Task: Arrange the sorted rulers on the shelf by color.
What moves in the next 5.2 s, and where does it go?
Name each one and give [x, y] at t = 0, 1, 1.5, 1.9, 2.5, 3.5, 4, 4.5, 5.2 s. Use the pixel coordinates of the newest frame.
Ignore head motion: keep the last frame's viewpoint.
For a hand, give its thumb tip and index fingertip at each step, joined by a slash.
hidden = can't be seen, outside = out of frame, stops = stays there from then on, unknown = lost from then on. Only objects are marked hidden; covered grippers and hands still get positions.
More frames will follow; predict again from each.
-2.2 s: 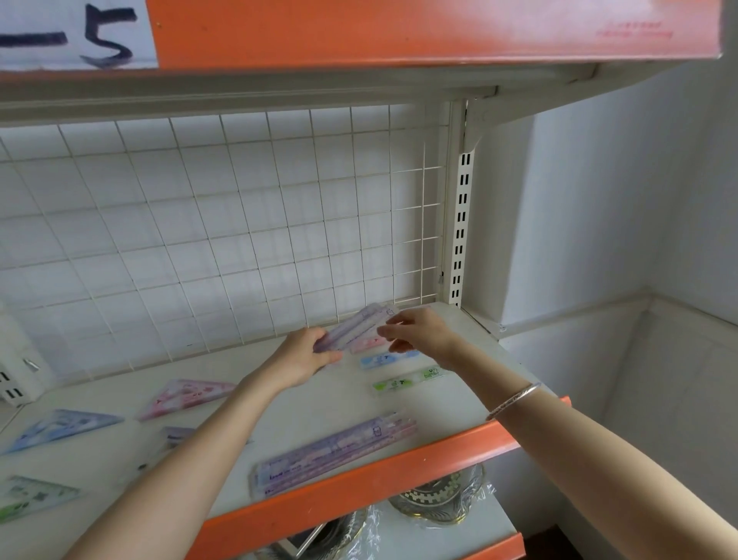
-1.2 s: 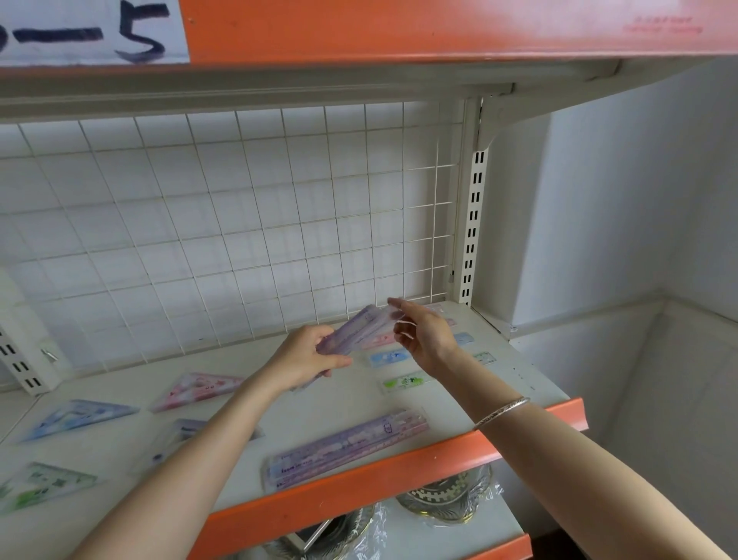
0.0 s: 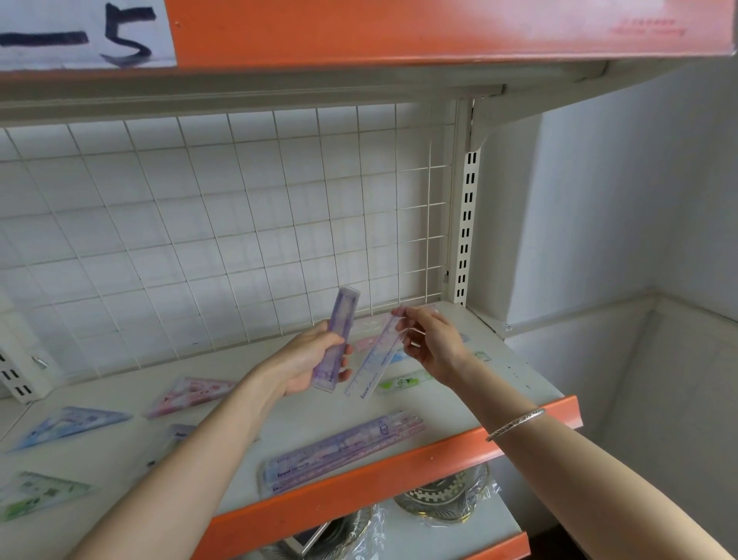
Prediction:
bunch of clear purple rulers: [337, 338] [335, 330] [331, 330] [339, 338] [337, 337] [354, 340] [370, 336] [395, 326] [401, 351]
clear purple ruler: [376, 354] [367, 359] [368, 361] [370, 358] [368, 352] [380, 343] [394, 352] [422, 356] [470, 397]
left hand: [346, 341]/[352, 335] [361, 353]/[360, 332] [364, 355]/[353, 338] [338, 344]/[343, 303] [357, 342]/[364, 342] [372, 350]/[369, 361] [388, 357]/[385, 360] [408, 375]/[405, 347] [390, 352]/[424, 351]
right hand: [402, 312]/[392, 315] [389, 314]/[383, 317] [390, 315]/[386, 317] [391, 318]/[394, 322] [396, 314]/[397, 318] [412, 318]/[416, 318] [418, 356]/[401, 329] [452, 359]/[434, 341] [490, 399]/[465, 386]

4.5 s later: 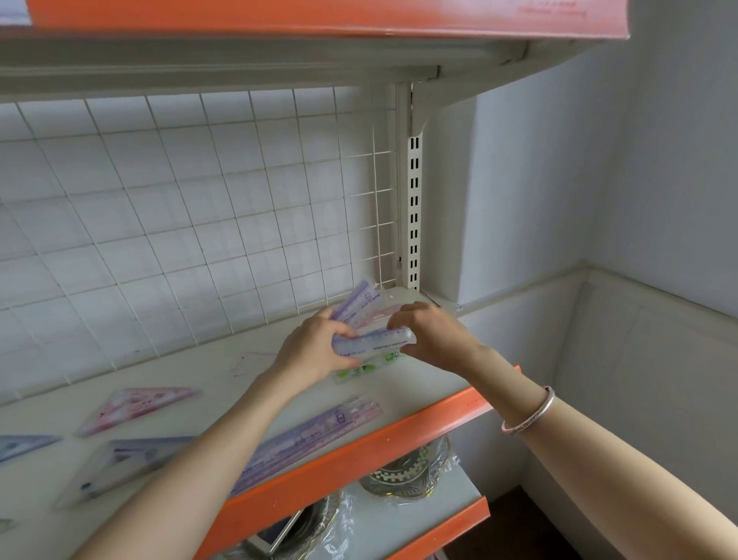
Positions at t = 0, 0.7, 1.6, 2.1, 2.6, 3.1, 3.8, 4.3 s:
bunch of clear purple rulers: [347, 314] [354, 339] [362, 337] [345, 320] [344, 311] [354, 307] [369, 332] [364, 341]
clear purple ruler: [375, 342] [423, 377] [426, 380] [426, 380] [426, 380] [426, 380] [426, 380] hidden
clear purple ruler: hidden hidden [380, 353] [389, 317] [370, 333] [382, 339] [425, 373] [426, 380]
left hand: [362, 362]/[358, 334] [343, 341]/[377, 337] [384, 348]/[385, 320] [373, 314]/[374, 316] [367, 322]/[368, 326] [375, 335]/[372, 336] [362, 333]/[393, 315] [366, 346]/[387, 318]
right hand: [405, 342]/[387, 325] [442, 377]/[419, 366] [400, 343]/[386, 321] [386, 335]/[405, 323] [408, 322]/[380, 294] [410, 334]/[400, 314] [444, 377]/[429, 358] [450, 381]/[431, 368]

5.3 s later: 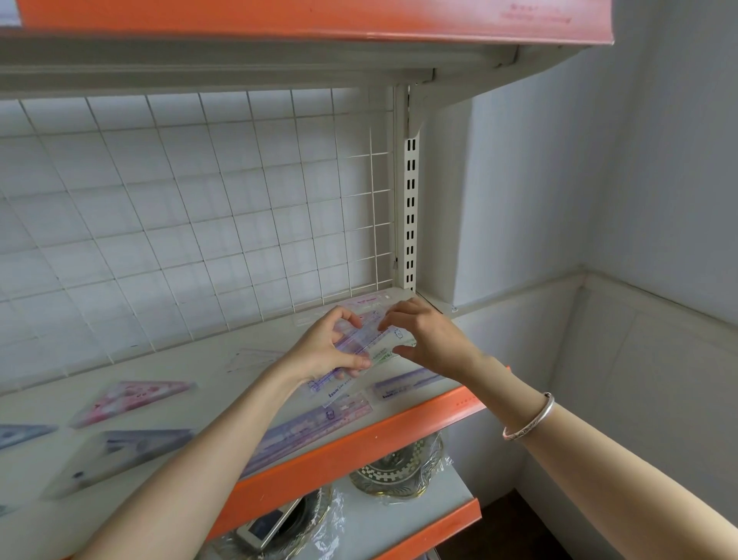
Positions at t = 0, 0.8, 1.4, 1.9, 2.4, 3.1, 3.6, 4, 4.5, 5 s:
bunch of clear purple rulers: [351, 343] [345, 338] [349, 334] [371, 331] [363, 337] [358, 316] [353, 314] [350, 326] [345, 340] [359, 344]
clear purple ruler: [369, 354] [381, 349] [411, 353] [418, 377] [418, 379] [418, 379] [418, 379] [418, 379] [418, 379] hidden
clear purple ruler: hidden hidden hidden [383, 342] [389, 343] [389, 317] [385, 300] [389, 320] [405, 358] [413, 380]
left hand: [366, 367]/[358, 333] [365, 354]/[363, 346] [351, 330]/[370, 334] [386, 344]/[394, 313] [386, 352]/[392, 323] [378, 326]/[378, 321] [370, 278]/[382, 309] [377, 325]/[376, 325] [342, 334]/[368, 340] [363, 346]/[377, 299]
right hand: [398, 349]/[382, 330] [405, 346]/[391, 328] [438, 353]/[423, 336] [444, 377]/[428, 360] [416, 341]/[404, 317] [398, 310]/[398, 302] [402, 305]/[388, 291] [403, 338]/[384, 312] [408, 366]/[397, 345] [416, 392]/[403, 373]

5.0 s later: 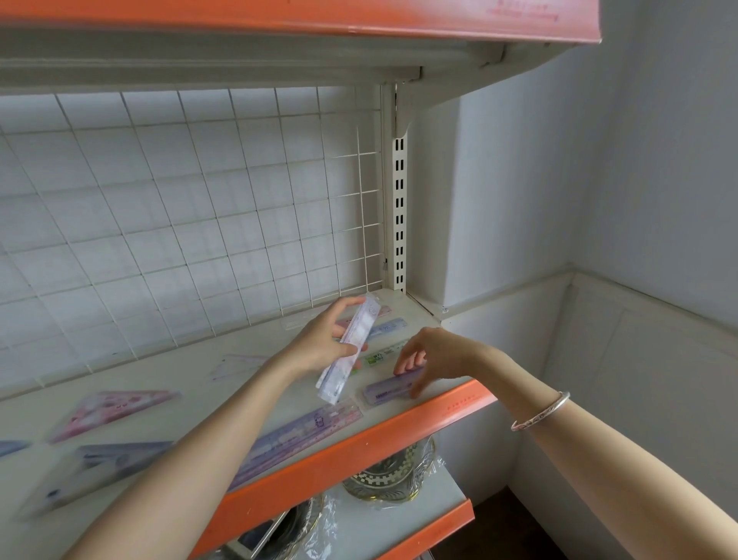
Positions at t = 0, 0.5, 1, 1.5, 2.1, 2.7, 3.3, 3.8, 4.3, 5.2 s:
bunch of clear purple rulers: [348, 348] [345, 345] [345, 351] [351, 337] [371, 333] [378, 329] [406, 360] [419, 379] [405, 382] [405, 382]
clear purple ruler: hidden [368, 353] [373, 359] [396, 363] [406, 383] [413, 381] [413, 381] hidden hidden hidden
left hand: [353, 350]/[366, 301] [369, 364]/[364, 324] [370, 366]/[373, 341] [356, 322]/[367, 329] [377, 342]/[376, 323] [368, 346]/[373, 310] [395, 378]/[394, 347] [405, 395]/[400, 364] [370, 352]/[362, 343] [268, 385]/[269, 374]
right hand: [407, 396]/[393, 376] [393, 345]/[378, 316] [397, 358]/[386, 336] [422, 362]/[404, 347] [426, 372]/[417, 352] [413, 326]/[414, 323] [431, 367]/[420, 347] [436, 384]/[422, 363] [385, 373]/[384, 356] [292, 448]/[281, 430]

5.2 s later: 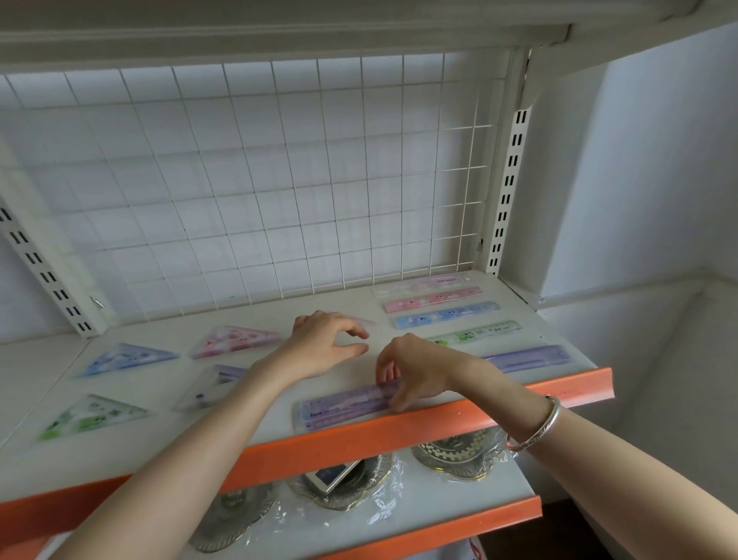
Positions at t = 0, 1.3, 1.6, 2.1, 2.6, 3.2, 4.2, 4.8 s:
clear purple ruler: [352, 404] [356, 335] [359, 328] [362, 322] [400, 312] [464, 320] [509, 362] [509, 362]
clear purple ruler: hidden hidden hidden hidden hidden [454, 292] [477, 299] [464, 305]
pink patterned ruler: hidden hidden hidden [365, 311] [386, 297] [431, 302] [460, 300] [447, 305]
left hand: [367, 342]/[368, 333] [363, 331]/[372, 338] [368, 327]/[371, 325] [373, 324]/[368, 316] [396, 317]/[391, 302] [442, 299]/[441, 304] [462, 309]/[459, 300] [459, 302]/[457, 306]
right hand: [388, 402]/[377, 385] [380, 339]/[375, 315] [387, 326]/[376, 296] [397, 323]/[385, 300] [419, 313]/[426, 287] [478, 330]/[475, 304] [505, 326]/[507, 310] [482, 309]/[474, 302]

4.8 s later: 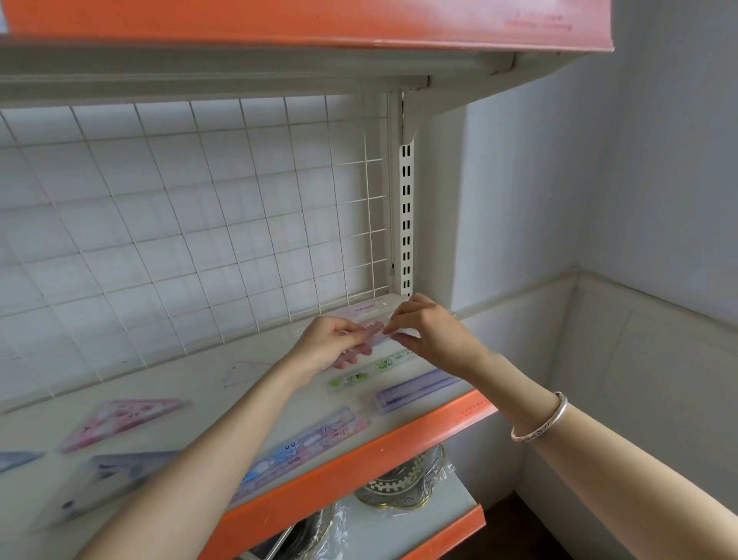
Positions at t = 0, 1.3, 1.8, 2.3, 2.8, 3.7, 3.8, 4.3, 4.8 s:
clear purple ruler: [376, 335] [418, 381] stops
pink patterned ruler: [360, 338] [377, 310] [383, 310] [366, 331] [344, 307] [340, 333] [340, 333] [347, 329] [347, 329]
left hand: [370, 333]/[370, 337] [357, 311]/[370, 332] [373, 325]/[375, 329] [360, 345]/[358, 325] [327, 318]/[322, 300] [287, 332]/[280, 315] [288, 333]/[282, 317] [294, 355]/[290, 339] [301, 427]/[293, 417]
right hand: [392, 337]/[384, 331] [434, 381]/[421, 361] [417, 370]/[414, 355] [386, 335]/[374, 312] [370, 310]/[362, 290] [364, 327]/[351, 322] [363, 328]/[352, 323] [320, 353]/[314, 346] [316, 435]/[307, 416]

